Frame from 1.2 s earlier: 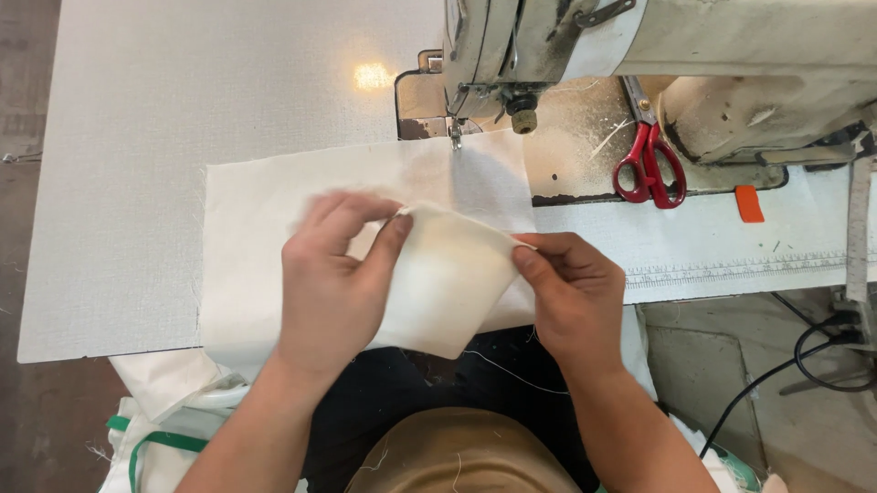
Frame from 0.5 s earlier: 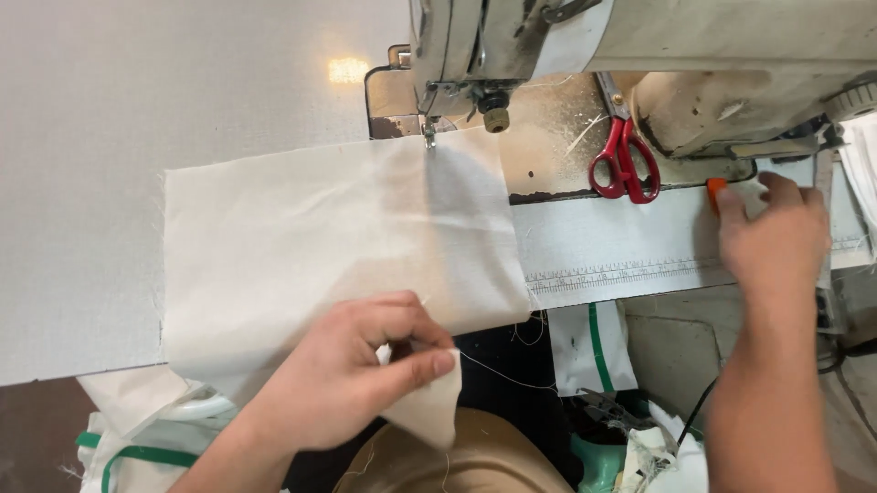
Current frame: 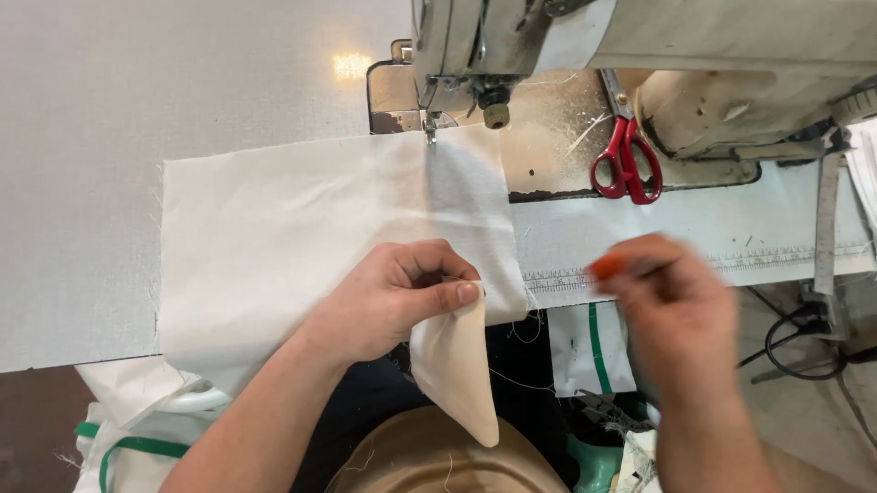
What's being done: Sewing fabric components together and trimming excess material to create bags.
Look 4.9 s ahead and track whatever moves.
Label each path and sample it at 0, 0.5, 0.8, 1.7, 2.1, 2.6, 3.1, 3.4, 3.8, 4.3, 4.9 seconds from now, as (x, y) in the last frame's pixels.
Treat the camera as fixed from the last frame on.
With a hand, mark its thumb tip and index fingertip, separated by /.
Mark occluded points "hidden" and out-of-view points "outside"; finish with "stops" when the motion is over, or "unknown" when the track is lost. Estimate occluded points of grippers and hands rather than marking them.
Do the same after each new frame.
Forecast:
small hemmed cream fabric pocket piece: (455, 359) (455, 368) (440, 406) (378, 440) (351, 377) (377, 276) (368, 247) (365, 240) (367, 238) (354, 225) (324, 193)
large white fabric panel: (340, 246) (340, 246) (340, 246) (340, 246) (340, 246) (354, 265) (348, 253) (348, 253) (348, 253) (343, 252) (311, 231)
orange tailor's chalk: (610, 266) (566, 238) (728, 200) (735, 206) stops
left hand: (474, 290)/(475, 296) (480, 312)/(478, 317) (452, 366)/(438, 360) (341, 468)/(343, 461) (301, 356)/(285, 354) (318, 231)/(309, 222) (297, 191)/(301, 191) (294, 181)/(298, 181) (295, 181)/(298, 178) (445, 232)/(449, 176) (433, 231)/(424, 142)
right hand: (607, 287)/(612, 269) (573, 249)/(573, 233) (743, 206)/(748, 193) outside/(323, 460) (440, 321)/(438, 306) (462, 238)/(463, 219) (452, 183)/(451, 175) (449, 177)/(451, 170) (452, 179)/(461, 175) (455, 210)/(456, 167) (430, 202)/(437, 140)

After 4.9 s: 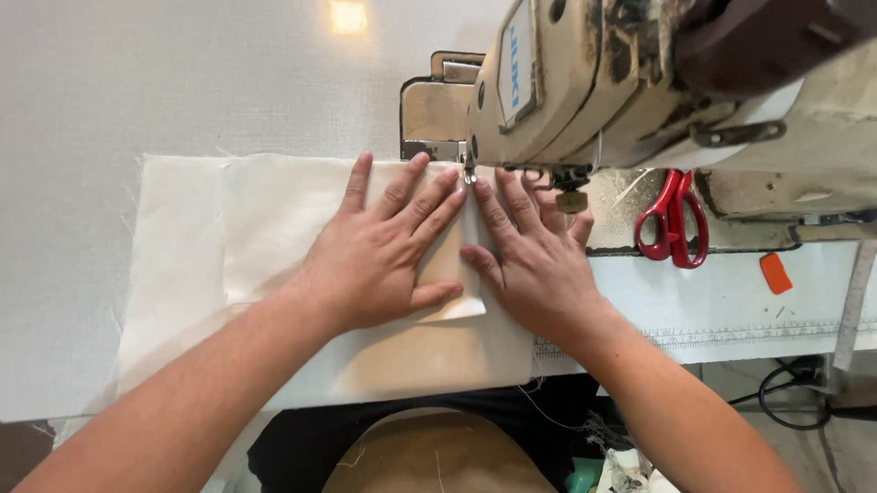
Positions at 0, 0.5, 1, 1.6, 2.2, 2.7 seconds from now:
small hemmed cream fabric pocket piece: (349, 238) (351, 250) (350, 257) stops
large white fabric panel: (332, 281) (325, 293) (327, 325) (327, 325) (334, 318) (327, 315)
red-handled scissors: (674, 197) (674, 197) (674, 197) (677, 261) outside (623, 395)
left hand: (467, 289)/(468, 187) (469, 297)/(471, 197) outside/(476, 492) (500, 400)/(476, 424) (516, 399)/(501, 404) outside/(505, 491)
right hand: (465, 251)/(480, 181) (533, 484)/(517, 467) (594, 416)/(586, 396) (691, 303)/(672, 320) outside (608, 431)/(612, 463)

